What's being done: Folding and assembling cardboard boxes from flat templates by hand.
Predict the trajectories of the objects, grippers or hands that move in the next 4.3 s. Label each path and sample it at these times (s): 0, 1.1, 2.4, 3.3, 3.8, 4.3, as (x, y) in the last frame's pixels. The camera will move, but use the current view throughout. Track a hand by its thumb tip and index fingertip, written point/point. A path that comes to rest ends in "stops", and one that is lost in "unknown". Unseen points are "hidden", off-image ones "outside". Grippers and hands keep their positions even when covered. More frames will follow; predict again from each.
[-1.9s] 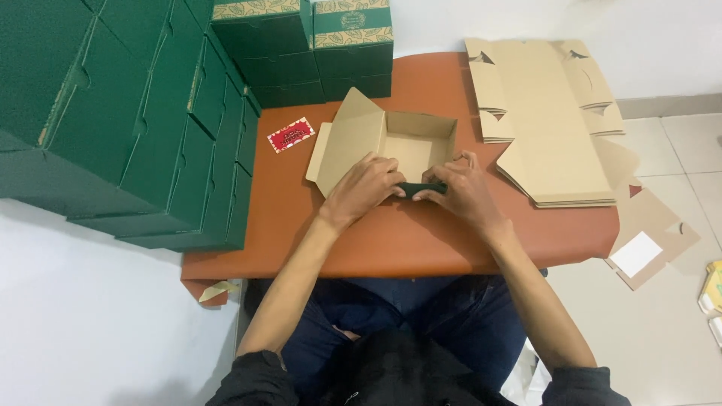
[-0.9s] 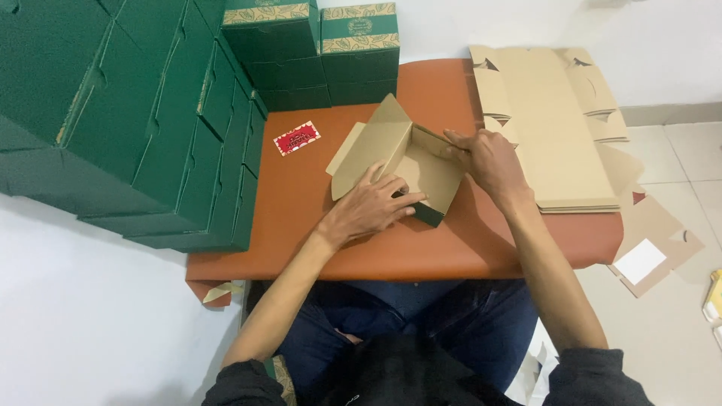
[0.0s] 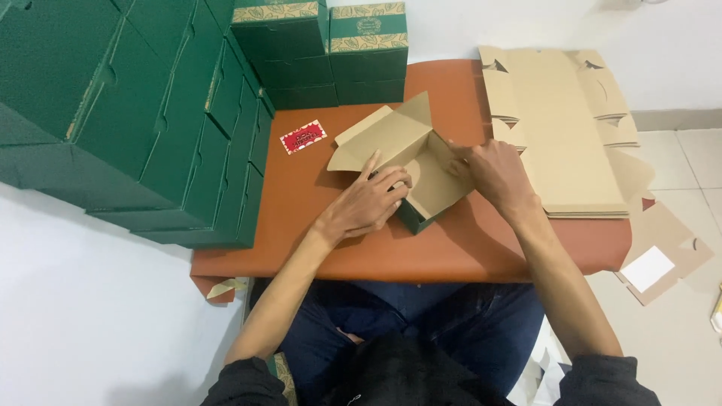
red card with patterned border: (303, 136) (313, 135) (410, 182) stops
left hand: (399, 199)/(402, 197) (314, 149)/(315, 127) (374, 141)/(376, 121) (367, 133)/(368, 119) (370, 175)/(381, 146) (375, 177)/(382, 152)
right hand: (461, 157)/(459, 157) (434, 185)/(436, 176) (455, 127)/(457, 108) (464, 133)/(476, 122) (461, 170)/(461, 144) (456, 175)/(464, 151)

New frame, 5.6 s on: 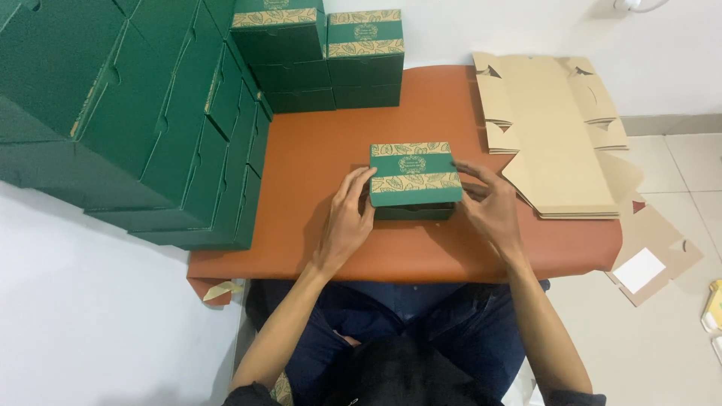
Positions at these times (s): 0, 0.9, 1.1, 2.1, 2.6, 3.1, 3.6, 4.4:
green cardboard box with gold pattern: (414, 180) (412, 179) (411, 179) (410, 180) (411, 180) (412, 180) (418, 147) (360, 12)
left hand: (369, 197)/(379, 166) (381, 216)/(384, 173) (382, 205)/(389, 179) (387, 213)/(395, 189) (386, 214)/(395, 190) (384, 211)/(395, 189) (383, 182)/(400, 158) (333, 54)/(334, 7)
right hand: (447, 188)/(451, 161) (456, 212)/(445, 173) (443, 203)/(437, 179) (437, 212)/(434, 196) (438, 207)/(428, 201) (436, 212)/(430, 195) (449, 182)/(442, 163) (388, 35)/(385, 3)

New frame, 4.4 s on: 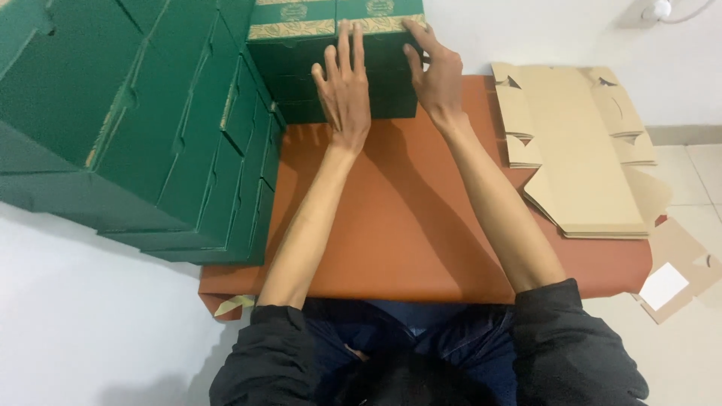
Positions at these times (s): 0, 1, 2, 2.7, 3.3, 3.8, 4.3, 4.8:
green cardboard box with gold pattern: (380, 28) (381, 50) stops
flat cardboard box template: (573, 145) (584, 153) (468, 229) (429, 217) stops
left hand: (349, 68)/(353, 22) (515, 152)/(507, 150) (394, 218)/(385, 212) (364, 222)/(358, 209) (365, 224)/(359, 209) (411, 290)/(395, 251) (431, 303)/(416, 258) (391, 282)/(396, 273)
right hand: (408, 52)/(406, 20) (629, 149)/(664, 144) (518, 225)/(538, 212) (496, 259)/(517, 243) (457, 271)/(455, 268) (454, 271)/(456, 262) (447, 290)/(454, 261) (474, 283)/(469, 272)

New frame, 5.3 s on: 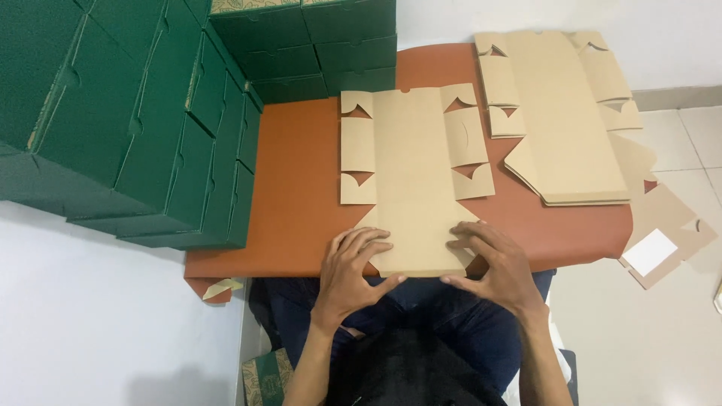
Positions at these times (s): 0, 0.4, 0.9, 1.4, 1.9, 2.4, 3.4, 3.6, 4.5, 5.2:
left hand: (408, 279)/(394, 249) (407, 255)/(393, 246) (408, 257)/(393, 247) (408, 256)/(394, 247) (378, 217)/(345, 187) (410, 209)/(391, 185) (359, 193)/(354, 171) (361, 190)/(354, 170) (388, 272)/(400, 259) (371, 207)/(352, 169)
right hand: (441, 280)/(451, 245) (436, 257)/(454, 246) (446, 225)/(478, 196) (442, 214)/(461, 167) (438, 209)/(436, 188) (438, 209)/(437, 189) (436, 211)/(428, 195) (436, 213)/(428, 196) (467, 297)/(463, 218) (474, 189)/(486, 207)

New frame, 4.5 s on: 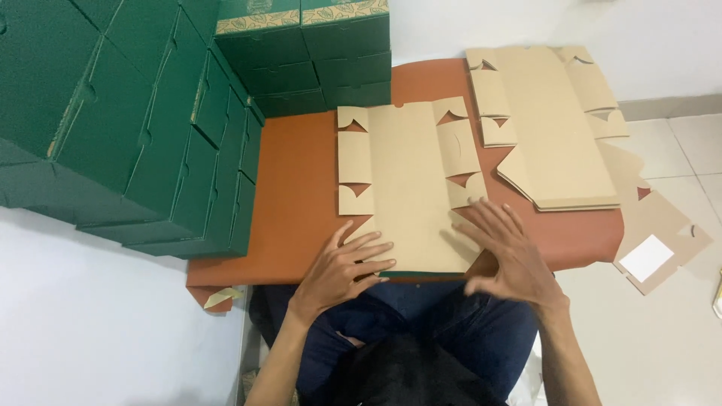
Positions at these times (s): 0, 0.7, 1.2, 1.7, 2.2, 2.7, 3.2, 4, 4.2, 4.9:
flat cardboard box template: (411, 188) (416, 195) (404, 180) (402, 182) (403, 182) (403, 179) (404, 180) (404, 174) (402, 168) (402, 176)
left hand: (383, 278)/(394, 266) (365, 215)/(346, 180) (361, 180)/(365, 165) (380, 189)/(376, 169) (385, 186)/(378, 162) (377, 141)/(373, 126) (402, 183)/(394, 157) (388, 190)/(370, 122) (381, 181)/(359, 105) (357, 190)/(377, 177)
right hand: (460, 301)/(454, 224) (463, 195)/(476, 212) (441, 174)/(448, 154) (416, 190)/(423, 159) (414, 193)/(421, 162) (415, 193)/(422, 163) (409, 201)/(422, 163) (424, 190)/(436, 115) (426, 176)/(443, 106) (445, 185)/(430, 177)

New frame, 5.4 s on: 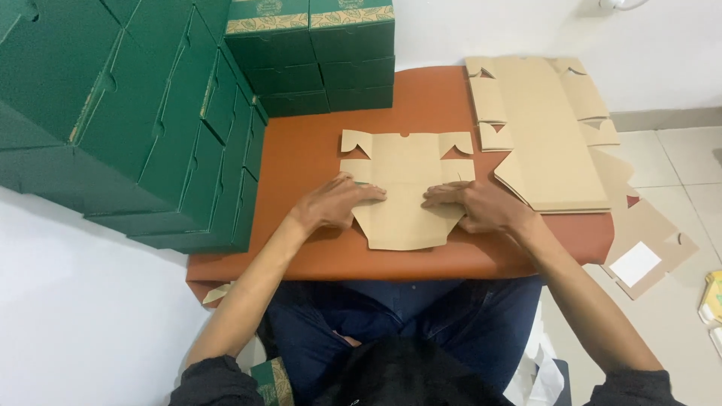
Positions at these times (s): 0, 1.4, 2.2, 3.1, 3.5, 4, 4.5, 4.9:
flat cardboard box template: (407, 189) (389, 220) (413, 188) (410, 188) (409, 187) stops
left hand: (340, 212)/(382, 199) (390, 246)/(366, 203) (386, 149)/(403, 137) (365, 234)/(350, 211) (345, 237)/(329, 220) (411, 257)/(399, 233) (374, 247)/(360, 221) (355, 248)/(362, 227)
right hand: (464, 215)/(425, 202) (436, 214)/(429, 197) (438, 252)/(440, 250) (423, 250)/(424, 234) (423, 252)/(425, 240) (423, 250)/(425, 239) (454, 241)/(467, 214) (458, 247)/(445, 222)

